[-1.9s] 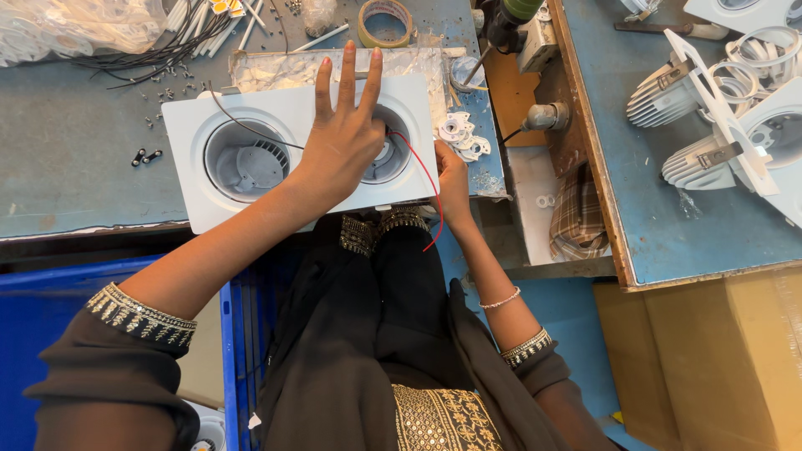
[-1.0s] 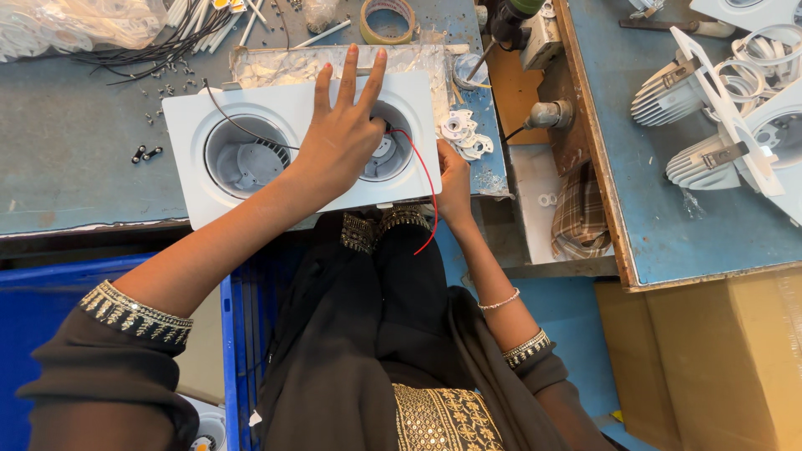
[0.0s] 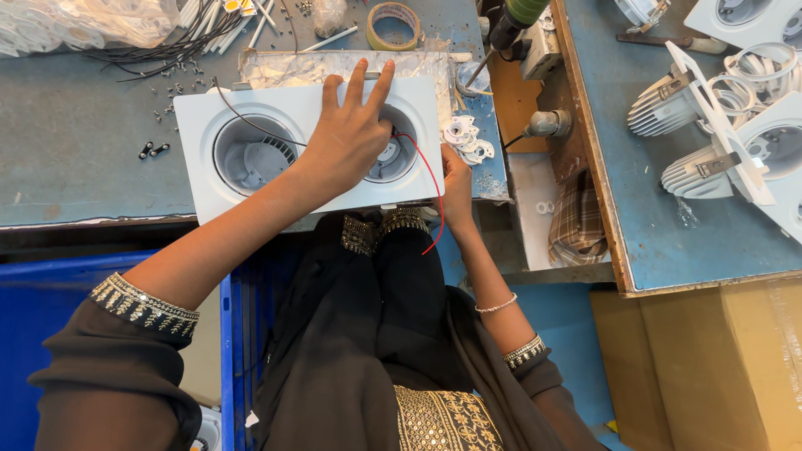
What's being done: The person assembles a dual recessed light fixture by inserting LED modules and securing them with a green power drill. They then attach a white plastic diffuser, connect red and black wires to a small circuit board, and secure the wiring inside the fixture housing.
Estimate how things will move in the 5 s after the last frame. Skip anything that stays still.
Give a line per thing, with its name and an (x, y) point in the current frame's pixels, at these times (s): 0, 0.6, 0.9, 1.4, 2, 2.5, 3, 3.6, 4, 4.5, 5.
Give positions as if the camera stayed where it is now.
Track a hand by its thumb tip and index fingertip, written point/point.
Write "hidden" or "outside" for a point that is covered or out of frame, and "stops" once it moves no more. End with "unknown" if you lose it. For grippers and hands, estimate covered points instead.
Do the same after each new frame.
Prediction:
white dual recessed light fixture: (309, 152) (309, 150) (309, 151) (311, 145) (313, 145) (328, 163) (331, 159) (301, 161) (302, 153) (309, 149) (309, 145)
LED module with red and black wires: (388, 150) (388, 149) (388, 150) (382, 146) (359, 141) hidden hidden hidden (350, 147) (354, 155) (354, 154)
left hand: (367, 138)/(362, 137) (365, 142)/(360, 138) (366, 146)/(362, 137) (372, 139)/(367, 136) (370, 133)/(366, 132) (374, 140)/(377, 127) (381, 142)/(383, 130) (362, 133)/(360, 129) stops
right hand: (418, 162)/(419, 149) (419, 160)/(419, 148) (420, 160)/(421, 144) (422, 155)/(423, 140) (464, 72)/(462, 72) outside outside (535, 10)/(533, 3) (449, 88)/(449, 87) (473, 78)/(474, 80) (475, 75)/(484, 75)

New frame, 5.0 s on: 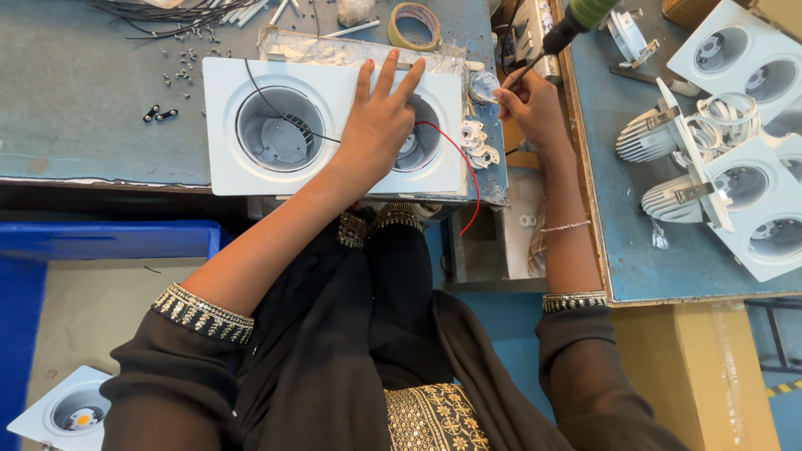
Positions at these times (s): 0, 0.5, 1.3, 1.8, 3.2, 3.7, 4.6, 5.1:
green electric screwdriver: (584, 15) (584, 15) (727, 79) (633, 44) (570, 22) outside outside (636, 0)
left hand: (391, 128)/(391, 128) (391, 128)/(392, 128) (391, 127)/(393, 125) (395, 125)/(395, 122) (402, 121)/(398, 119) outside outside outside
right hand: (496, 91)/(503, 92) (518, 118)/(526, 74) outside/(736, 30) (674, 93)/(593, 31) (564, 66)/outside (710, 38)/outside (723, 53)/(599, 7) (732, 62)/(607, 12)

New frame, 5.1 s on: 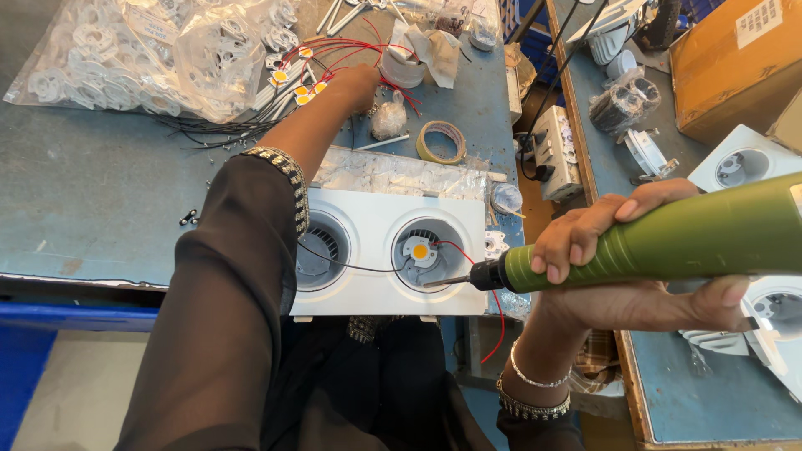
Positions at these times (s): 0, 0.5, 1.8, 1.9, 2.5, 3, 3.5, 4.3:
white dual recessed light fixture: (367, 253) (367, 253) (356, 275) (356, 275) (353, 276) (352, 273) (351, 260) (350, 260)
green electric screwdriver: (670, 238) (661, 295) (708, 346) (714, 353) (713, 346) (700, 308) (685, 296) (654, 275)
left hand: (365, 106)/(370, 91) (404, 201)/(402, 186) (415, 339)/(422, 314) (417, 339)/(423, 315) (420, 337)/(427, 308) (410, 306)/(427, 284) (390, 271)/(391, 279) (394, 265)/(390, 274)
right hand: (777, 293)/(635, 219) (789, 344)/(698, 261) unknown

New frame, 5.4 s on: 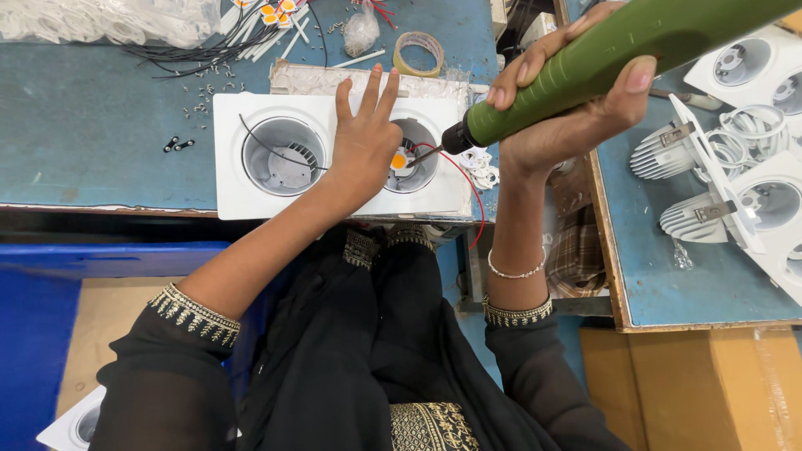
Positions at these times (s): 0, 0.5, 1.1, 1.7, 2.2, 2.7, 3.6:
green electric screwdriver: (601, 56) (602, 58) (591, 61) (547, 59) (520, 66) (476, 55) (532, 63)
left hand: (379, 146)/(379, 147) (377, 146)/(379, 148) (381, 143)/(380, 146) (382, 146)/(382, 146) (383, 123)/(379, 95) (378, 118)/(370, 102) (378, 120)/(371, 104)
right hand: (658, 78)/(569, 40) (659, 81)/(574, 42) (625, 83)/(556, 47) (533, 84)/(501, 41) (493, 101)/(479, 49) (442, 89)/(427, 45) (507, 97)/(484, 46)

